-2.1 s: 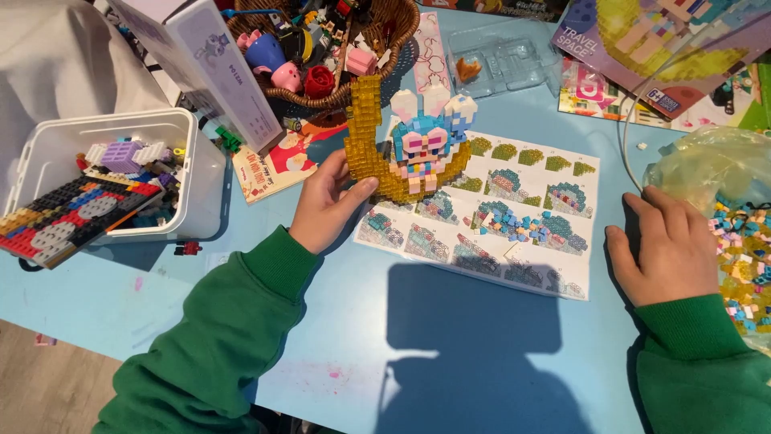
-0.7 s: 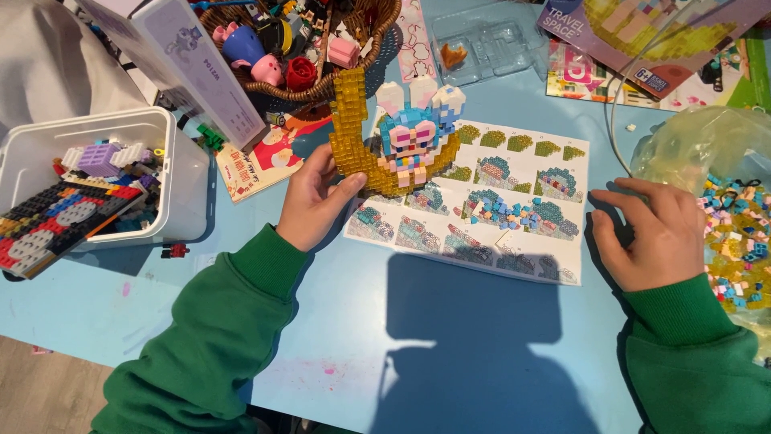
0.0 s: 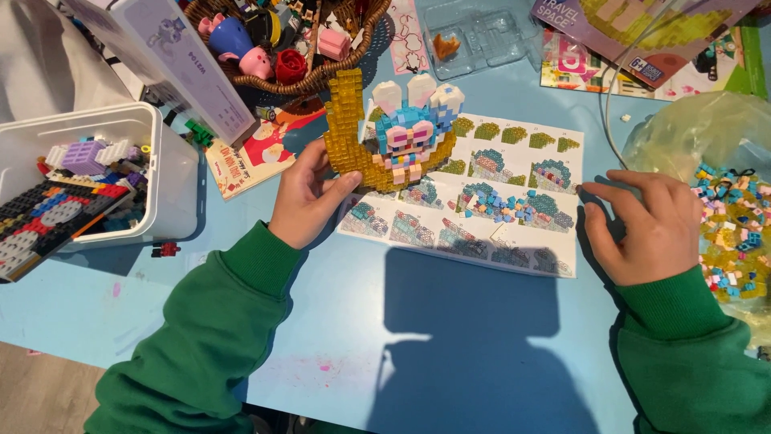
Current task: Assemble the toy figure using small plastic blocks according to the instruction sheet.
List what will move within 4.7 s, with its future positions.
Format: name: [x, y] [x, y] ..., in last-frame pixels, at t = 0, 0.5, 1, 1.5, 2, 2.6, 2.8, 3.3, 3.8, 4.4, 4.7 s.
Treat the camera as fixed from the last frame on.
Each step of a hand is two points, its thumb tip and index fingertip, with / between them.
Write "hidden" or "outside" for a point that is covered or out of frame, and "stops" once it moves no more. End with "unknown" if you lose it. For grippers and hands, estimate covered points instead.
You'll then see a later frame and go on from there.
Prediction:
block bunny figure on yellow crescent moon: [393, 142] [395, 146] [386, 146] [385, 152] [274, 83] [288, 93] [297, 96] [360, 125] [376, 144] stops
left hand: [355, 175]/[350, 139] [360, 180]/[353, 145] [355, 178]/[349, 147] [358, 182]/[348, 149] [277, 132]/[238, 94] [280, 138]/[256, 108] [290, 140]/[272, 116] [333, 160]/[320, 125] [344, 173]/[336, 140] [346, 173]/[339, 140] [350, 174]/[342, 138]
right hand: [591, 203]/[589, 188] [516, 279]/[506, 268] [515, 268]/[501, 259] [515, 270]/[502, 261] [508, 270]/[497, 259] [508, 269]/[501, 255] [506, 268]/[501, 258] [586, 177]/[578, 152] [577, 161]/[562, 138] stops

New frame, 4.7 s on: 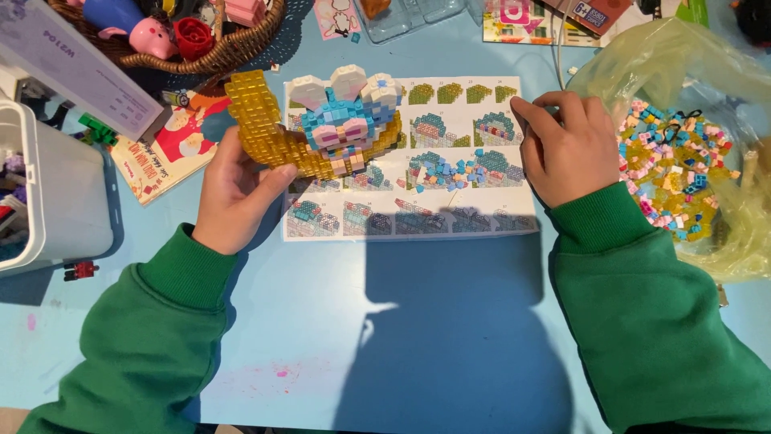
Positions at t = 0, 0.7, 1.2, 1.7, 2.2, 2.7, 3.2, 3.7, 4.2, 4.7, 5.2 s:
block bunny figure on yellow crescent moon: [322, 133] [335, 137] [335, 137] [335, 137] [341, 144] [292, 167] [304, 161] [308, 162] [332, 172] [348, 168] [355, 161]
left hand: [292, 169]/[277, 128] [292, 175]/[283, 131] [292, 176]/[283, 133] [294, 176]/[284, 134] [311, 181]/[294, 142] [271, 161]/[271, 113] [278, 160]/[276, 115] [279, 159]/[280, 116] [263, 161]/[275, 135] [261, 148]/[266, 136] [275, 144]/[279, 131]
right hand: [535, 129]/[517, 106] [531, 127]/[515, 103] [533, 128]/[516, 104] [534, 127]/[517, 103] [438, 130]/[426, 116] [265, 125]/[261, 107] [279, 128]/[284, 107] [284, 133]/[289, 113] [298, 128]/[302, 114] [301, 121]/[310, 110] [301, 130]/[311, 121]

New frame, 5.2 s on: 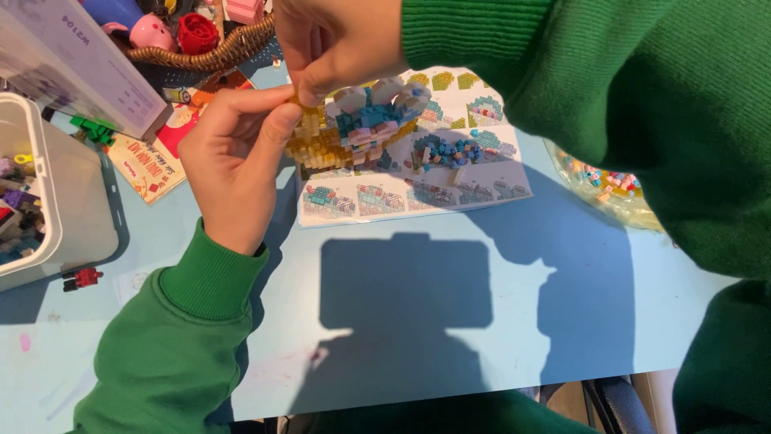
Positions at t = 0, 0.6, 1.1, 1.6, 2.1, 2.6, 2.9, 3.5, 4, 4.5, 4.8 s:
block bunny figure on yellow crescent moon: [354, 125] [352, 122] [349, 129] [340, 130] [339, 133] [342, 133] [344, 134] [351, 132] stops
left hand: [288, 105]/[289, 95] [287, 110]/[284, 99] [283, 112]/[285, 97] [291, 125]/[284, 98] [299, 131]/[281, 88] [299, 132]/[296, 98] [303, 132]/[299, 99] [305, 128]/[302, 95] [306, 129]/[303, 99] [307, 132]/[301, 97] [309, 134]/[303, 100]
right hand: [300, 103]/[307, 95] [300, 102]/[304, 88] [304, 98]/[307, 87] [318, 104]/[319, 89] [315, 105]/[315, 91] [304, 63]/[317, 73] [308, 97]/[317, 89] [295, 92]/[302, 87] [295, 95]/[303, 87] [308, 90]/[314, 93] [317, 98]/[318, 91]

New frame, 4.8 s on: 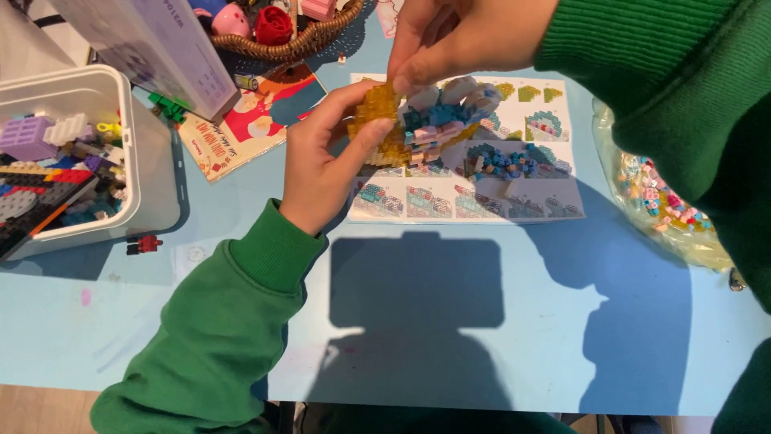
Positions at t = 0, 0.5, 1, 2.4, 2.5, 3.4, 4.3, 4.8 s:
block bunny figure on yellow crescent moon: [422, 125] [415, 123] [403, 117] [411, 136] [414, 138] [422, 224] [440, 221] [427, 237]
left hand: [385, 122]/[382, 90] [380, 120]/[379, 85] [360, 98]/[358, 61] [382, 188]/[363, 120] [387, 195]/[369, 133] [407, 184]/[416, 163] [432, 179]/[434, 125] [432, 188]/[443, 150]

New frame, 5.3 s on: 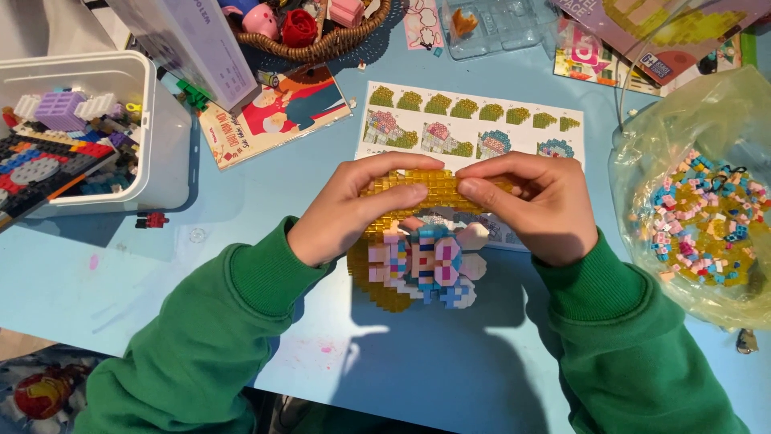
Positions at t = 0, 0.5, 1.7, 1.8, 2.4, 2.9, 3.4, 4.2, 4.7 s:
block bunny figure on yellow crescent moon: [414, 239] [418, 241] [431, 105] [435, 104] [508, 40] [518, 37] stops
left hand: [425, 192]/[443, 163] [428, 193]/[445, 165] [357, 97]/[354, 59] [368, 98]/[378, 63] [443, 60]/[428, 8] [468, 45]/outside [458, 60]/outside [388, 166]/[396, 139] [385, 170]/[395, 148]
right hand: [464, 187]/[461, 176] [462, 190]/[460, 179] [470, 172]/[450, 158] [472, 169]/[455, 157] [546, 85]/[553, 84] [545, 72]/[567, 36] [568, 71]/[595, 41] [531, 205]/[539, 167] [529, 206]/[530, 176]

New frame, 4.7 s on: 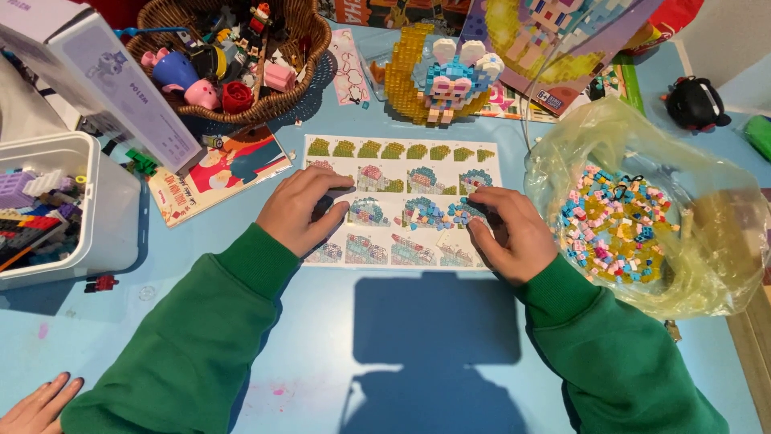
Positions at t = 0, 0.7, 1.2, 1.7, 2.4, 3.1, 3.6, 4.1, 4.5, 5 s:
block bunny figure on yellow crescent moon: [438, 84] [438, 84] [438, 84] [438, 84] [438, 84] [453, 91] [439, 85] [431, 128] [438, 136] [430, 135]
small pile of loose blue and pink blocks: [437, 216] [437, 216] [428, 214] [471, 210] [471, 210] [471, 210] [471, 210] [471, 210] [471, 210] hidden
tiny pale pink block: hidden hidden hidden hidden hidden [622, 192] [500, 172] [463, 172] [462, 178] [454, 175]
left hand: [344, 204]/[351, 184] [385, 232]/[388, 201] [403, 259]/[402, 211] [398, 253]/[409, 212] [392, 148]/[369, 99] [426, 106]/[408, 67] [410, 118]/[390, 80] [405, 153]/[382, 117] [413, 157]/[392, 127] [412, 161]/[393, 124]
right hand: [476, 223]/[472, 196] [469, 226]/[475, 194] [441, 219]/[432, 197] [663, 210]/[640, 186] [615, 210]/[619, 208] [623, 196]/[626, 196] [511, 178]/[500, 172] [468, 177]/[466, 181] [465, 184]/[464, 191] [460, 182]/[466, 193]

